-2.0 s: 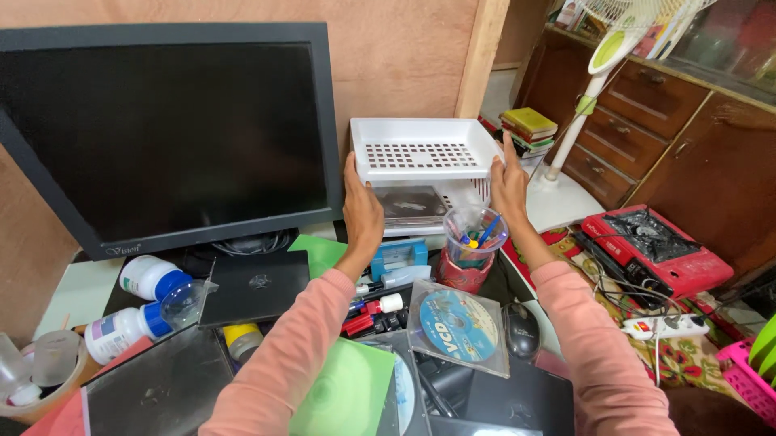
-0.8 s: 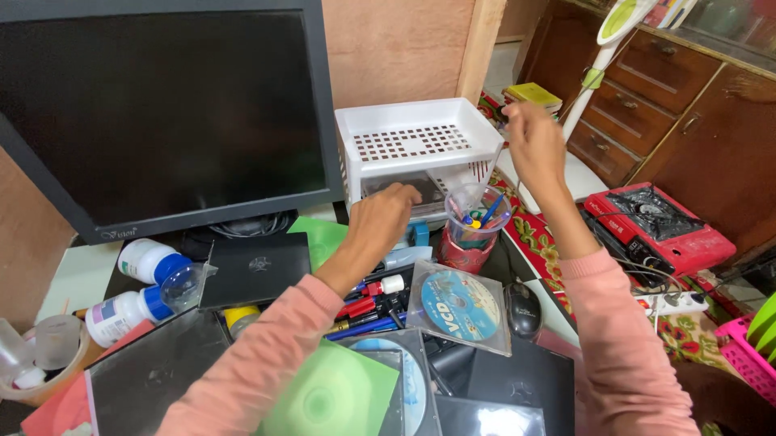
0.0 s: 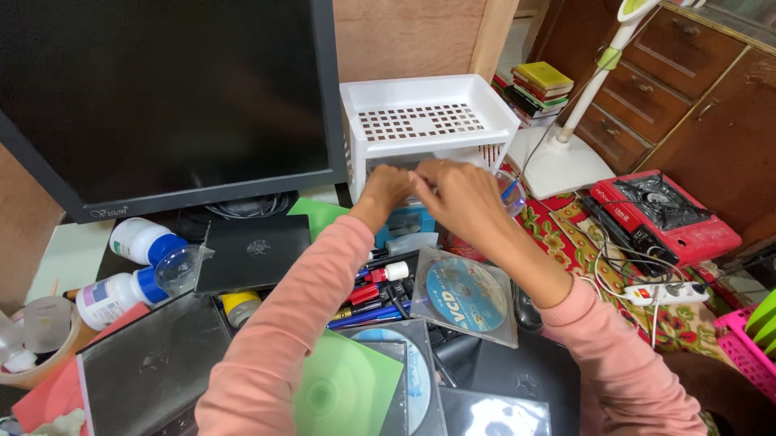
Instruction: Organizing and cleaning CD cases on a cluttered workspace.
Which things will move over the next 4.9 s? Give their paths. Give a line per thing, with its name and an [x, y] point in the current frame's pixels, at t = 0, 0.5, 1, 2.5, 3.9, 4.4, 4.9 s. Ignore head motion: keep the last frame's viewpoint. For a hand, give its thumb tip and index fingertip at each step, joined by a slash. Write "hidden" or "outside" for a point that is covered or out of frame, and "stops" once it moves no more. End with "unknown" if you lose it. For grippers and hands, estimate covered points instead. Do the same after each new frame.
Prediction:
stack of clear CD jewel cases: [406, 172] [405, 168] [407, 168] hidden [551, 53] [523, 61] [448, 74]
left hand: [405, 188]/[403, 186] [402, 199]/[403, 184] [419, 187]/[416, 181] [419, 203]/[424, 191] [384, 155]/[386, 151] [387, 155]/[391, 147] [418, 121]/[396, 87]
right hand: [413, 178]/[421, 182] [413, 185]/[417, 183] [411, 193]/[416, 192] [447, 189]/[449, 182] [560, 62]/[574, 51] [536, 72]/[545, 57] [472, 78]/[470, 67]

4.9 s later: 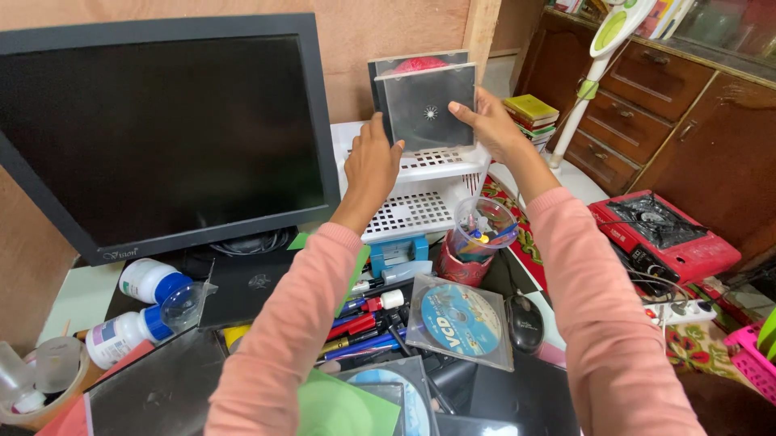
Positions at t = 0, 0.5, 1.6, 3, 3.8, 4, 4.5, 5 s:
stack of clear CD jewel cases: [426, 104] [424, 113] [416, 108] [396, 134] stops
green CD sleeve: [325, 252] [325, 252] [325, 252] [325, 252] [325, 252] [325, 252] [290, 307] [288, 305]
black CD case: [252, 286] [252, 286] [252, 286] [252, 286] [252, 286] [252, 286] [231, 296] [232, 298]
left hand: [404, 147]/[382, 118] [398, 148]/[366, 121] [401, 146]/[375, 126] [396, 152]/[364, 123] [397, 171]/[396, 155] [370, 224]/[363, 208] [312, 286]/[302, 270] [308, 306]/[296, 290]
right hand: [450, 107]/[448, 98] [452, 118]/[467, 106] [451, 140]/[447, 136] [451, 138]/[452, 128] [465, 107]/[462, 105] [408, 165]/[404, 164] [345, 290]/[320, 278] [364, 298]/[337, 280]

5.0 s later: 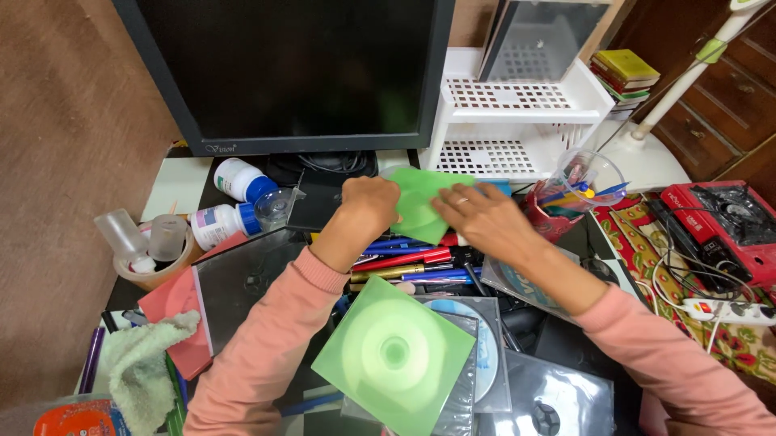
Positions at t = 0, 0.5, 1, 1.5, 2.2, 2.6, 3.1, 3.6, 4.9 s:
stack of clear CD jewel cases: [541, 40] [541, 40] [541, 40] [541, 40] [541, 40] [541, 40] [541, 40] [541, 40] [567, 73]
green CD sleeve: [424, 202] [430, 193] [358, 201] [347, 203] [357, 197] [408, 194] [495, 156] [611, 80] [602, 46]
black CD case: [325, 200] [347, 210] [347, 223] [348, 231] [358, 230] [403, 241] [482, 170] [595, 69] [574, 45]
left hand: [395, 220]/[385, 204] [342, 199]/[322, 186] [311, 185]/[288, 184] [315, 194]/[288, 188] [322, 190]/[293, 195] [370, 193]/[346, 207] [448, 186]/[435, 126] [518, 95]/[538, 60] [537, 84]/[528, 38]
right hand: [460, 220]/[437, 198] [488, 198]/[467, 184] [412, 216]/[383, 199] [398, 210]/[391, 190] [399, 186]/[399, 180] [457, 186]/[445, 172] [547, 158]/[542, 122] [630, 86]/[642, 62] [633, 68]/[613, 47]

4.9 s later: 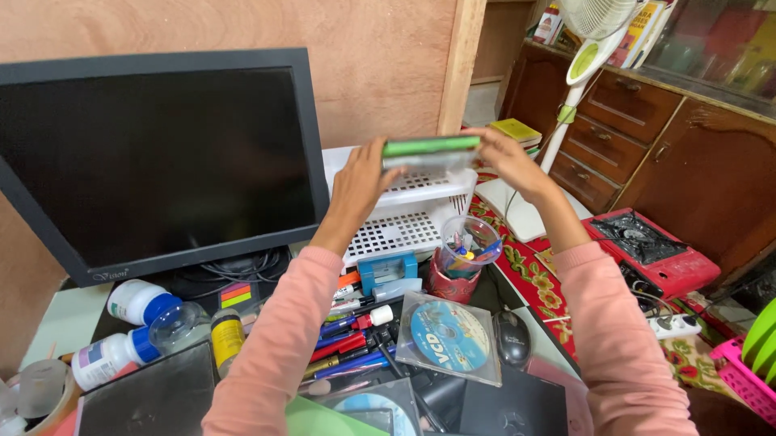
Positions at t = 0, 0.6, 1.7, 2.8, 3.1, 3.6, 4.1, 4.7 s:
stack of clear CD jewel cases: [429, 161] [420, 143] [411, 139] [410, 152] [415, 200] stops
green CD sleeve: [430, 145] [415, 105] [401, 117] [401, 117] [401, 117] [401, 117] hidden hidden
left hand: [405, 174]/[387, 140] [401, 144]/[371, 124] [377, 173]/[357, 139] [375, 155]/[377, 137] [387, 168]/[385, 153] [406, 218]/[407, 207] [413, 336]/[395, 313] [416, 328]/[404, 300]
right hand: [478, 150]/[460, 136] [449, 138]/[459, 131] [434, 178]/[435, 167] [444, 176]/[444, 177] [438, 183]/[441, 183] [438, 212]/[439, 208] [435, 360]/[430, 328] [454, 370]/[433, 326]

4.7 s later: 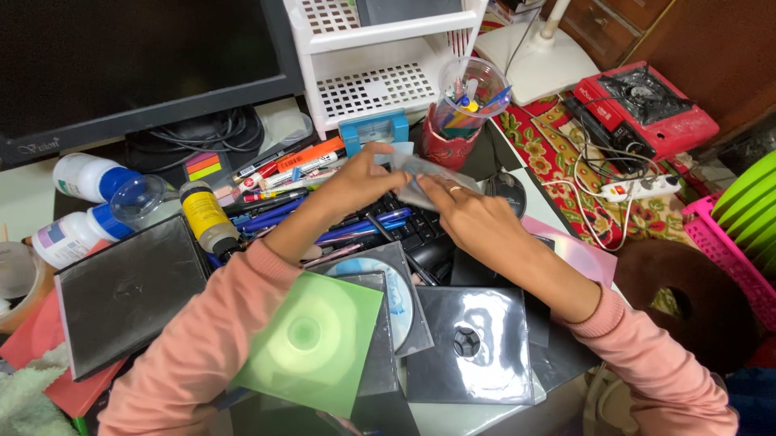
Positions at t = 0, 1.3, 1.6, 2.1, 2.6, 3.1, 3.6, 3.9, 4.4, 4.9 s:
clear sleeve with blue VCD disc: [430, 179] [569, 263] [599, 272] [573, 264] [581, 266] [590, 276] [588, 264] [580, 269] [584, 286] [585, 277]
black CD case: [491, 269] [491, 269] [491, 269] [509, 259] [504, 217] [534, 189] [542, 201] [541, 191] [537, 189] [540, 214]
left hand: [407, 180]/[394, 154] [495, 234]/[498, 206] [516, 239]/[519, 211] [499, 264]/[502, 212] [501, 193]/[478, 172] [514, 152]/[490, 139] [509, 159]/[493, 155] [507, 158]/[489, 154] [503, 154]/[486, 151] [512, 177]/[492, 171]
right hand: [447, 219]/[427, 176] [627, 281]/[625, 263] [653, 297]/[650, 289] [624, 283]/[615, 274] [631, 288]/[627, 281] [657, 301]/[672, 286] [603, 294]/[603, 285] [568, 286]/[570, 262] [587, 325]/[624, 288] [547, 302]/[589, 277]

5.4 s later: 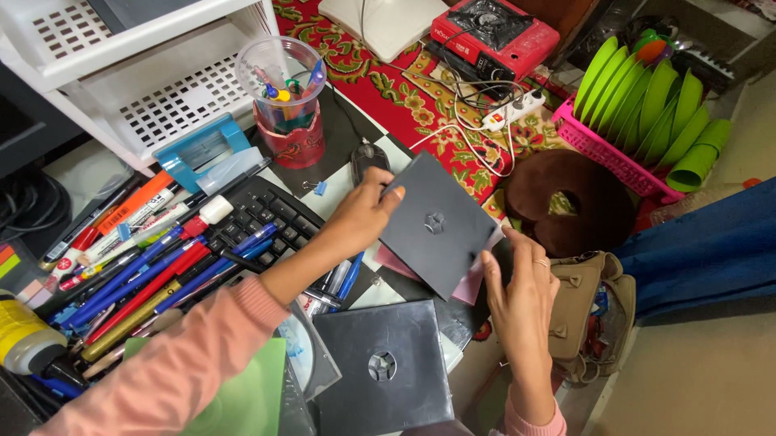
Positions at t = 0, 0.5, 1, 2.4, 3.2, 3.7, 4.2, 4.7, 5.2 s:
clear sleeve with blue VCD disc: [460, 213] [450, 186] [454, 191] [462, 214] hidden hidden hidden hidden hidden
black CD case: [434, 223] [441, 239] [449, 244] [457, 241] [462, 170] outside outside outside outside
pink CD sleeve: [451, 276] hidden hidden [469, 209] [445, 124] outside outside outside outside
left hand: [399, 190]/[386, 182] [401, 226]/[373, 214] [409, 234]/[379, 208] [416, 249]/[383, 188] [340, 178]/[346, 139] [132, 41]/outside outside outside outside
right hand: [488, 255]/[510, 230] [481, 265]/[511, 234] [488, 265]/[518, 233] [487, 252]/[498, 220] [501, 179]/[510, 123] outside outside outside outside

